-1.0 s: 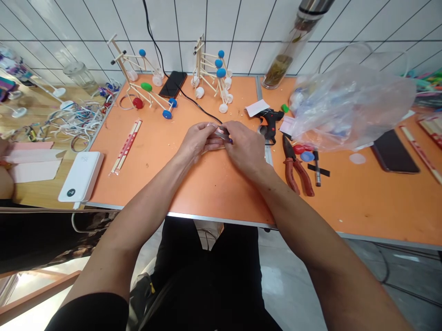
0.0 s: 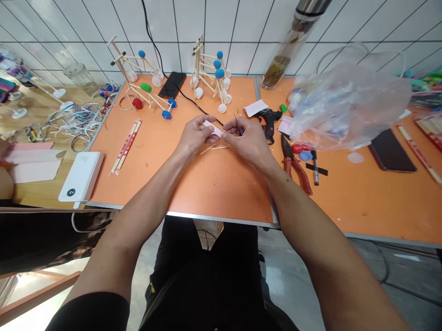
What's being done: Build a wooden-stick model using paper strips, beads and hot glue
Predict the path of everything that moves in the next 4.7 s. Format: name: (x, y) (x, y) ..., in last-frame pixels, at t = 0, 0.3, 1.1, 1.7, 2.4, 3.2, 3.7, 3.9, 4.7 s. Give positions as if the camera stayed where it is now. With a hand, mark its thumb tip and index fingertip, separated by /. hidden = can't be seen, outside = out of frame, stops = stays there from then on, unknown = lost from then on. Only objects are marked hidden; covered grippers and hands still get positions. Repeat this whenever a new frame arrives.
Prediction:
purple thread snips: (239, 128) (241, 126) (242, 125) (222, 136) (221, 134) (219, 132) stops
pink paper strip: (213, 129) (219, 124) (215, 125) (201, 119) (205, 118) stops
left hand: (216, 130)/(216, 121) (224, 118)/(212, 124) (219, 132)/(217, 133) (209, 123)/(202, 126) (214, 123)/(208, 126) stops
right hand: (222, 135)/(223, 131) (225, 132)/(227, 128) (221, 133)/(226, 127) (216, 135)/(219, 143) unknown

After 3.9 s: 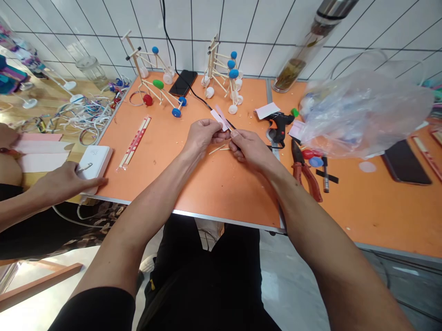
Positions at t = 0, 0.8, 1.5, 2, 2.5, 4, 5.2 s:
purple thread snips: (231, 131) (232, 130) (233, 130) (233, 130) (233, 130) (234, 130) (240, 137)
pink paper strip: (219, 119) (219, 119) (221, 120) (221, 121) (222, 122) (224, 123) (207, 113)
left hand: (228, 123)/(221, 127) (227, 125)/(221, 128) (226, 126)/(222, 129) (224, 127)/(223, 130) (225, 128)/(223, 131) (226, 131)/(225, 133) (216, 118)/(209, 120)
right hand: (224, 128)/(228, 142) (225, 127)/(230, 143) (223, 127)/(226, 141) (224, 126)/(229, 142) (224, 125)/(231, 144) (224, 126)/(235, 146) (233, 127)/(233, 137)

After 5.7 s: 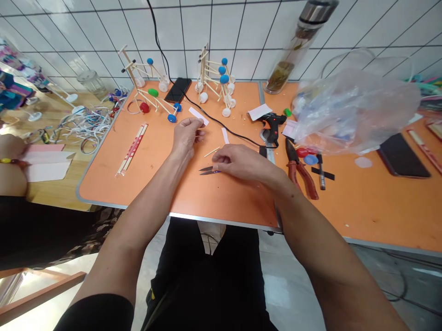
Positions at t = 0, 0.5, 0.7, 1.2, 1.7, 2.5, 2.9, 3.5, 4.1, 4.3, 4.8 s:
pink paper strip: (198, 116) (221, 122) (222, 124) (223, 132) (223, 132) (237, 119) (235, 121) (227, 125) (225, 129) stops
short wooden stick: (211, 153) (211, 153) (211, 153) (211, 153) (211, 153) (211, 153) (217, 148) (216, 124) (220, 125) (223, 127) (222, 128)
left hand: (208, 120)/(200, 123) (226, 129)/(221, 133) (231, 129)/(223, 134) (223, 122)/(214, 132) (223, 126)/(218, 133) (207, 153)/(208, 153) (207, 149)/(207, 151) (216, 129)/(216, 124) (218, 127)/(222, 128) (222, 128)/(224, 129) (222, 129)/(225, 130)
right hand: (216, 165)/(216, 166) (219, 133)/(226, 128) (218, 135)/(226, 128) (222, 139)/(224, 131) (220, 138)/(227, 138) (241, 124)/(241, 127) (240, 127)/(240, 129) (228, 131)/(231, 134) (222, 132)/(227, 134) stops

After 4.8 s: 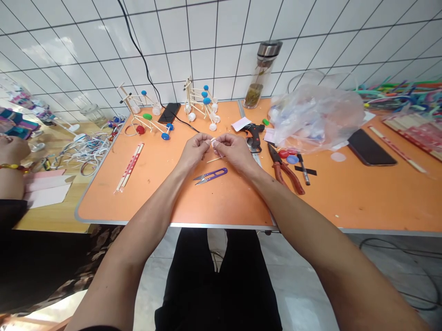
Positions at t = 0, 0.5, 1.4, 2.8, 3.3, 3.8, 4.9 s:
pink paper strip: (213, 142) (211, 139) (213, 167) stops
short wooden stick: (209, 140) (204, 137) (194, 140) (194, 138) (192, 138) (189, 141) (190, 135)
pale pink paper rectangle: (241, 123) (241, 123) (241, 123) (243, 118) (249, 106) (243, 114) hidden
black hot glue gun: (254, 131) (254, 131) (254, 131) (254, 131) (254, 131) (249, 129) (231, 127)
left hand: (211, 141)/(213, 142) (202, 139)/(204, 138) (196, 140)/(195, 144) (198, 141)/(196, 144) (197, 141)/(196, 144) (197, 143)/(195, 142) (197, 135)/(197, 138)
right hand: (210, 143)/(215, 145) (211, 145)/(215, 149) (252, 115)/(250, 114) (251, 107)/(253, 112) (263, 100)/(265, 98) (249, 139)/(257, 128) (224, 131)/(234, 137)

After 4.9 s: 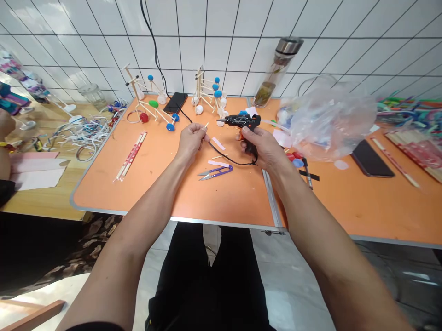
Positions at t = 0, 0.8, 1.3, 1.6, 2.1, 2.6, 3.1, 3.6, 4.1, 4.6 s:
right hand: (236, 126)/(243, 134) (238, 126)/(239, 125) (241, 127)/(244, 122) (240, 128)/(241, 124) stops

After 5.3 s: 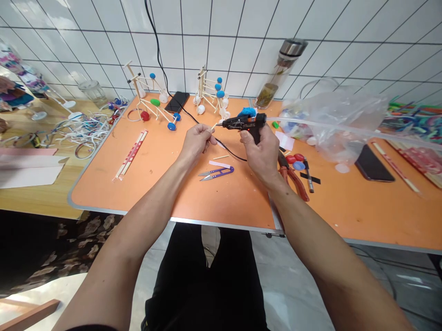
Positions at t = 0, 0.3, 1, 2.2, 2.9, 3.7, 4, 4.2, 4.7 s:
pink paper strip: (219, 165) (219, 165) (219, 165) (219, 165) (219, 165) (215, 165) (220, 144) (224, 139) (225, 139)
black hot glue gun: (247, 123) (248, 122) (248, 123) hidden (254, 135) (259, 137) stops
left hand: (212, 130)/(212, 133) (212, 130)/(213, 133) (212, 131)/(212, 133) (207, 132)/(207, 133) (207, 133)/(207, 134) (206, 132)/(207, 133) (211, 135)/(213, 134) (218, 136)/(217, 136) (222, 145)/(222, 140)

